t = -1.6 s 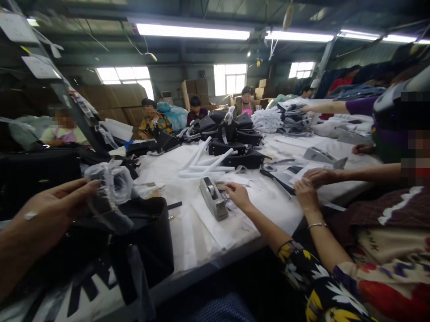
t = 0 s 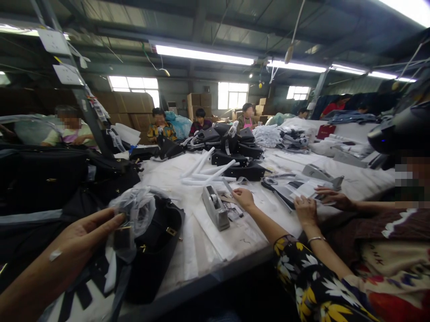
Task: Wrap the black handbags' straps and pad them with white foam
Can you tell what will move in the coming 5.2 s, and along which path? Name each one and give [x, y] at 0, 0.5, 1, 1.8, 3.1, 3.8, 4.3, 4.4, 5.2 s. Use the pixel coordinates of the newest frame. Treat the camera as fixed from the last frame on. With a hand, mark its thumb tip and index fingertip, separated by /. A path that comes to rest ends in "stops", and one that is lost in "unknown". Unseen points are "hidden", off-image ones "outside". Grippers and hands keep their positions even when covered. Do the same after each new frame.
black handbag with plastic-wrapped strap: [152, 246] [146, 250] [137, 259] [131, 267] [139, 268] [138, 267] [143, 253] stops
brown paper strip: [228, 188] [183, 201] [155, 222] [126, 216] [129, 231] [139, 227] [135, 229] stops
left hand: [129, 216]/[129, 208] [128, 212]/[133, 209] [130, 217]/[137, 208] [132, 221]/[117, 195] [128, 233]/[131, 215] [138, 238]/[137, 220] [132, 233]/[123, 218] [130, 233]/[122, 221] [132, 235]/[123, 223]
right hand: [232, 191]/[232, 193] [194, 206]/[186, 212] [161, 227]/[157, 227] [135, 218]/[135, 225] [130, 230]/[143, 232] [143, 228]/[143, 231] [203, 200]/[202, 197] [214, 200]/[216, 201] [224, 220]/[226, 223]

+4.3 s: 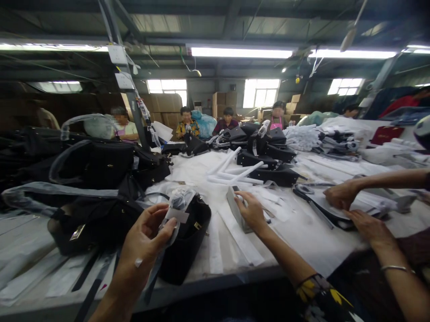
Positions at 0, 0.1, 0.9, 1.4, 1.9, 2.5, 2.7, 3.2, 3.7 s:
black handbag with plastic-wrapped strap: [184, 238] [183, 238] [183, 237] [182, 242] [175, 252] [181, 250] [178, 247] [189, 246] [182, 243]
brown paper strip: [177, 216] [177, 215] [177, 217] [180, 219] [175, 223] [177, 225] [172, 222] hidden hidden
piece of clear tape: hidden hidden hidden [221, 232] [178, 227] [184, 228] [181, 218] hidden hidden
left hand: [178, 219]/[167, 204] [176, 218]/[166, 206] [177, 220]/[168, 209] [178, 222]/[171, 211] [177, 227]/[170, 214] [178, 230]/[171, 215] [172, 227]/[164, 212] [188, 233]/[172, 221] [180, 244]/[160, 220]
right hand: [233, 199]/[231, 196] [243, 201]/[244, 202] [252, 223]/[253, 226] [221, 230]/[218, 232] [178, 223]/[183, 231] [179, 226]/[185, 235] [180, 220]/[188, 232] [181, 226]/[189, 199] [186, 201]/[183, 202]

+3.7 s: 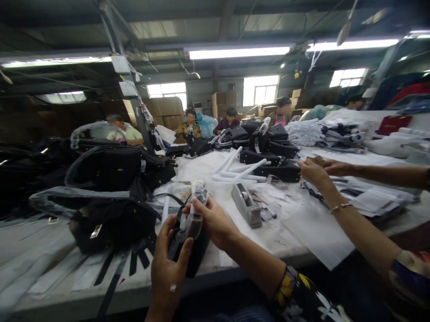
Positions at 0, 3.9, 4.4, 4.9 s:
black handbag with plastic-wrapped strap: hidden [217, 123] [204, 139] [180, 167]
left hand: [191, 237]/[172, 217] [204, 99]/[203, 97] [171, 113]/[186, 128] [177, 154]/[181, 161]
right hand: [195, 198]/[191, 200] [213, 137]/[219, 137] unknown

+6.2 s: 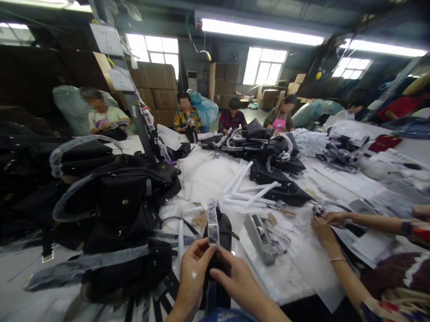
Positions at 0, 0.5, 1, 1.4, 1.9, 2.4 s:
black handbag with plastic-wrapped strap: [217, 255] [213, 230] [213, 210] [212, 219] [214, 199] [214, 211]
left hand: [217, 247]/[215, 242] [210, 207]/[213, 214] [213, 192]/[214, 179] [208, 183]/[211, 175] [214, 180]/[215, 175] [205, 173]/[208, 175]
right hand: [214, 270]/[210, 246] [210, 244]/[207, 225] [213, 205]/[215, 192] [213, 196]/[219, 183] [214, 187]/[220, 182] [214, 187]/[221, 179]

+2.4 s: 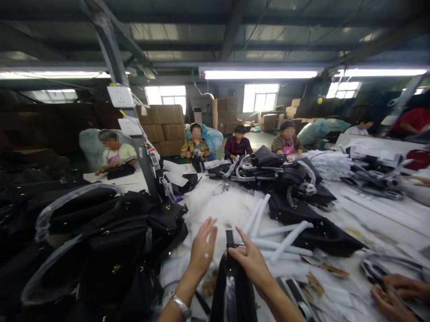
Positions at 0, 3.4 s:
black handbag with plastic-wrapped strap: [232, 291] outside
left hand: [216, 228]/[219, 225] outside
right hand: [229, 249]/[236, 229] [286, 316]/[271, 294]

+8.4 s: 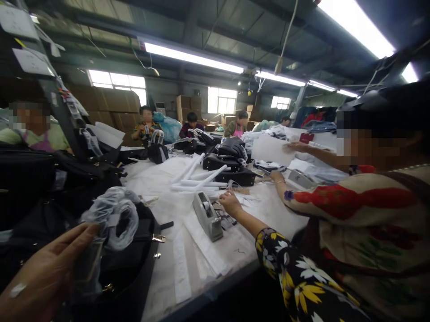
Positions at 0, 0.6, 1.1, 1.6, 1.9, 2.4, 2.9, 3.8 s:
black handbag with plastic-wrapped strap: hidden hidden [123, 267] [114, 278] [106, 298] [100, 311] outside outside
brown paper strip: hidden hidden [220, 194] [202, 273] [150, 249] [138, 239] [139, 237] [114, 242]
right hand: [221, 206]/[218, 204] [217, 201]/[218, 197] [223, 181]/[224, 180] [186, 263]/[187, 236] [149, 254]/[148, 258] [109, 241]/[111, 238] [113, 227]/[112, 234] [131, 248]/[122, 234]

